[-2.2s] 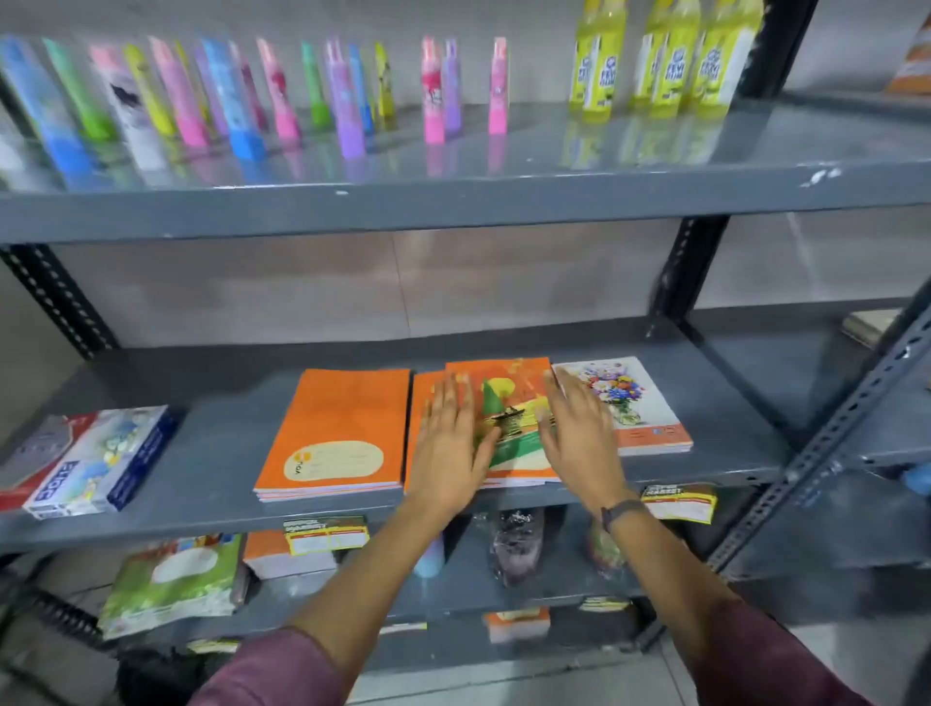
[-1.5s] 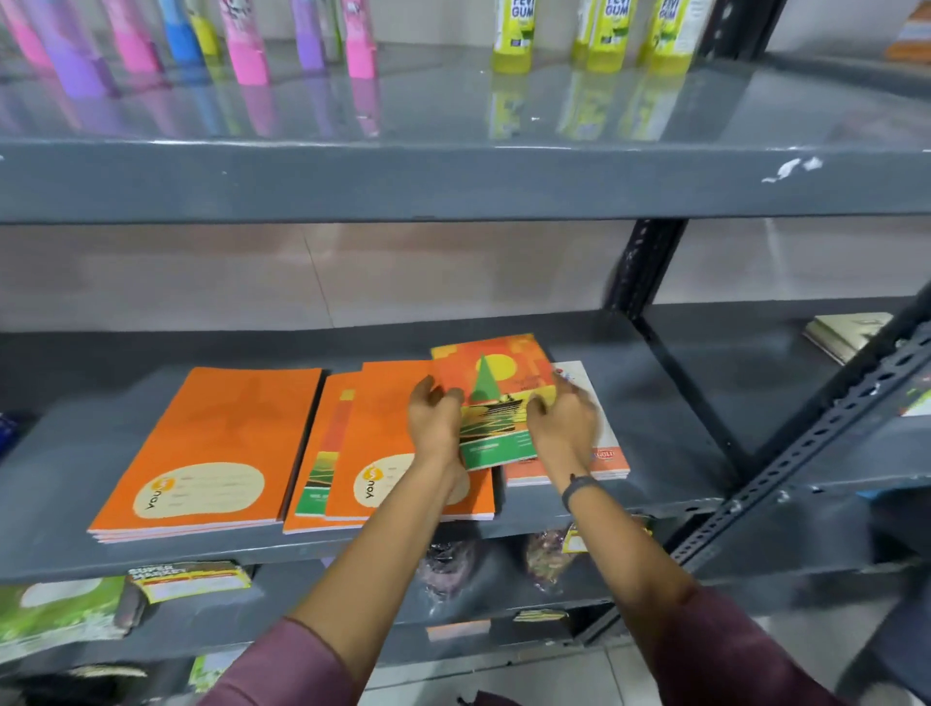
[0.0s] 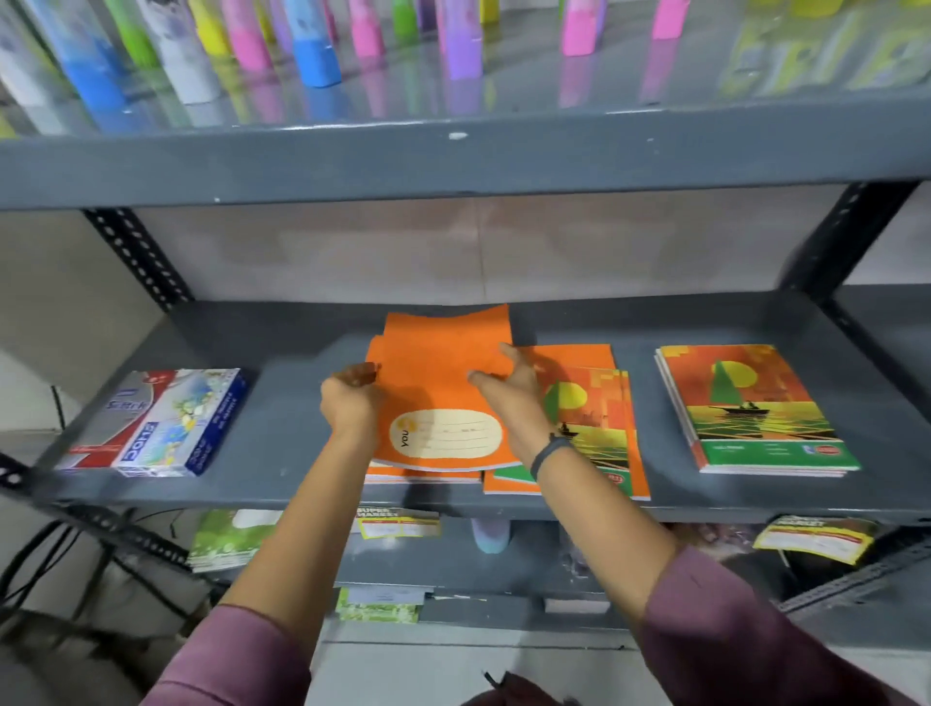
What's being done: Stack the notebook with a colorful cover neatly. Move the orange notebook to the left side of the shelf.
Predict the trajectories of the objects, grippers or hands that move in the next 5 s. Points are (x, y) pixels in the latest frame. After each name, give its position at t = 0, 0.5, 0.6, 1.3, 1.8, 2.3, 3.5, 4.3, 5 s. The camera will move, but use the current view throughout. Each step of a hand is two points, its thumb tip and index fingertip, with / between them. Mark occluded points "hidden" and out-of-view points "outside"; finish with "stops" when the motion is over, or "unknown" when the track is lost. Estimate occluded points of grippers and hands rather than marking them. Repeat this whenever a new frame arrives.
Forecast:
orange notebook: (444, 387) (410, 407) (410, 407) (410, 407) (410, 407) (410, 407) (410, 407) hidden hidden
sailboat cover notebook: (582, 425) (582, 425) (548, 427) (613, 414) (760, 406) stops
orange notebook: (570, 358) (570, 358) (570, 358) (570, 358) (570, 358) (618, 412) (526, 381) (415, 406) (415, 406)
sailboat cover notebook: hidden hidden hidden hidden (673, 389) (673, 389) (673, 389) (568, 418) (640, 377)
left hand: (374, 391)/(376, 373) (429, 392)/(429, 364) (491, 393)/(491, 370) (564, 389)/(554, 383) (728, 387)/(712, 370) (551, 389)/(524, 376) (447, 363)/(452, 342) (525, 384)/(516, 367) (583, 386)/(580, 373)
right hand: (468, 371)/(500, 344) (519, 390)/(545, 356) (562, 402)/(591, 372) (628, 382)/(650, 352) (776, 396)/(799, 372) (613, 415)/(626, 390) (563, 381)/(582, 357) (581, 418)/(607, 402) (672, 342)/(687, 328)

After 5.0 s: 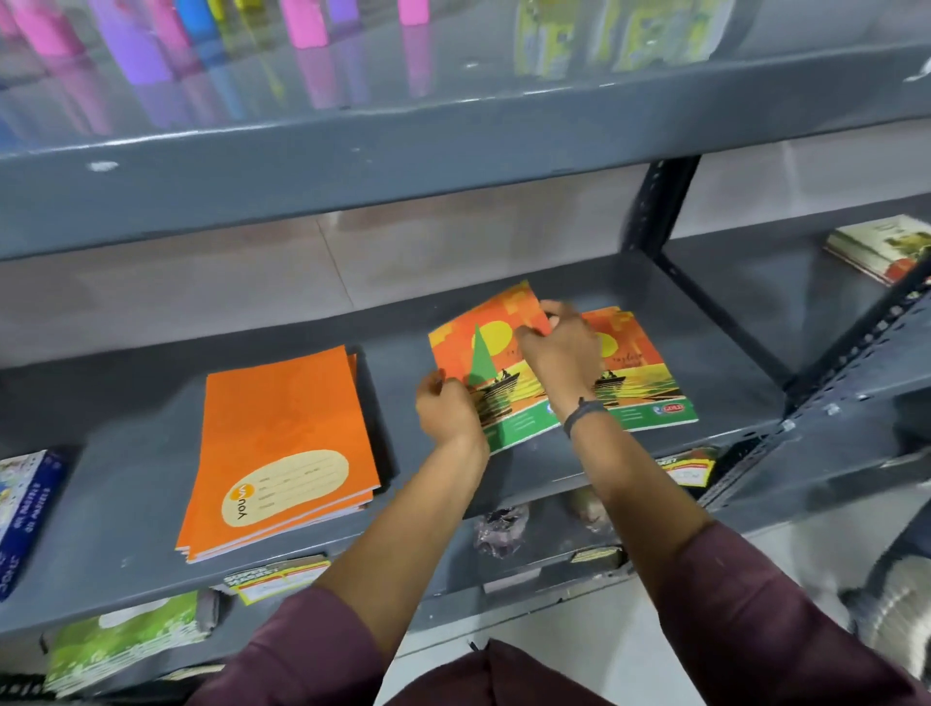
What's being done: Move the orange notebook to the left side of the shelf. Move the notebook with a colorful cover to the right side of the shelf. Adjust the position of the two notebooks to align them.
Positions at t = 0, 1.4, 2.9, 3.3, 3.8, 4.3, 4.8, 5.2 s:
sailboat cover notebook: (499, 365) (606, 368) (607, 360) stops
left hand: (450, 384)/(449, 370) (615, 446)/(557, 396) (287, 404)/(281, 388) (176, 400)/(236, 417) (159, 379)/(234, 397) (200, 458)/(228, 456) (239, 542)/(212, 503) (227, 546)/(222, 503)
right hand: (522, 325)/(536, 309) (666, 441)/(635, 382) (450, 392)/(466, 371) (315, 375)/(335, 367) (350, 350)/(339, 373) (287, 460)/(347, 405) (320, 529)/(344, 488) (320, 538)/(342, 480)

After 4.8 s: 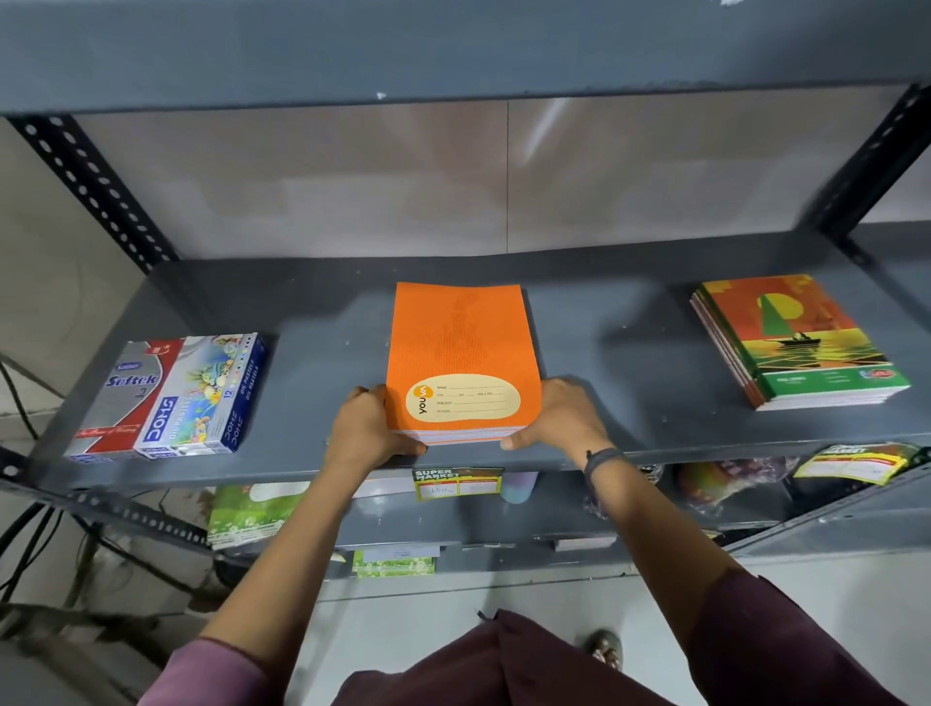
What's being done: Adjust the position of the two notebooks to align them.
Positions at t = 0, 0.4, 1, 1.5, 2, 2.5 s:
orange notebook: (463, 357) (463, 356) (495, 356) (564, 353) stops
sailboat cover notebook: (796, 336) (796, 336) (796, 336) (796, 336) (788, 336) (723, 337)
left hand: (424, 443)/(396, 405) (436, 442)/(413, 406) (440, 379)/(434, 363) (505, 357)/(492, 341) (757, 367)/(747, 359) (682, 366)/(681, 348)
right hand: (501, 446)/(517, 415) (504, 454)/(516, 407) (552, 394)/(547, 373) (658, 363)/(669, 338) (856, 348)/(856, 346) (773, 349)/(780, 344)

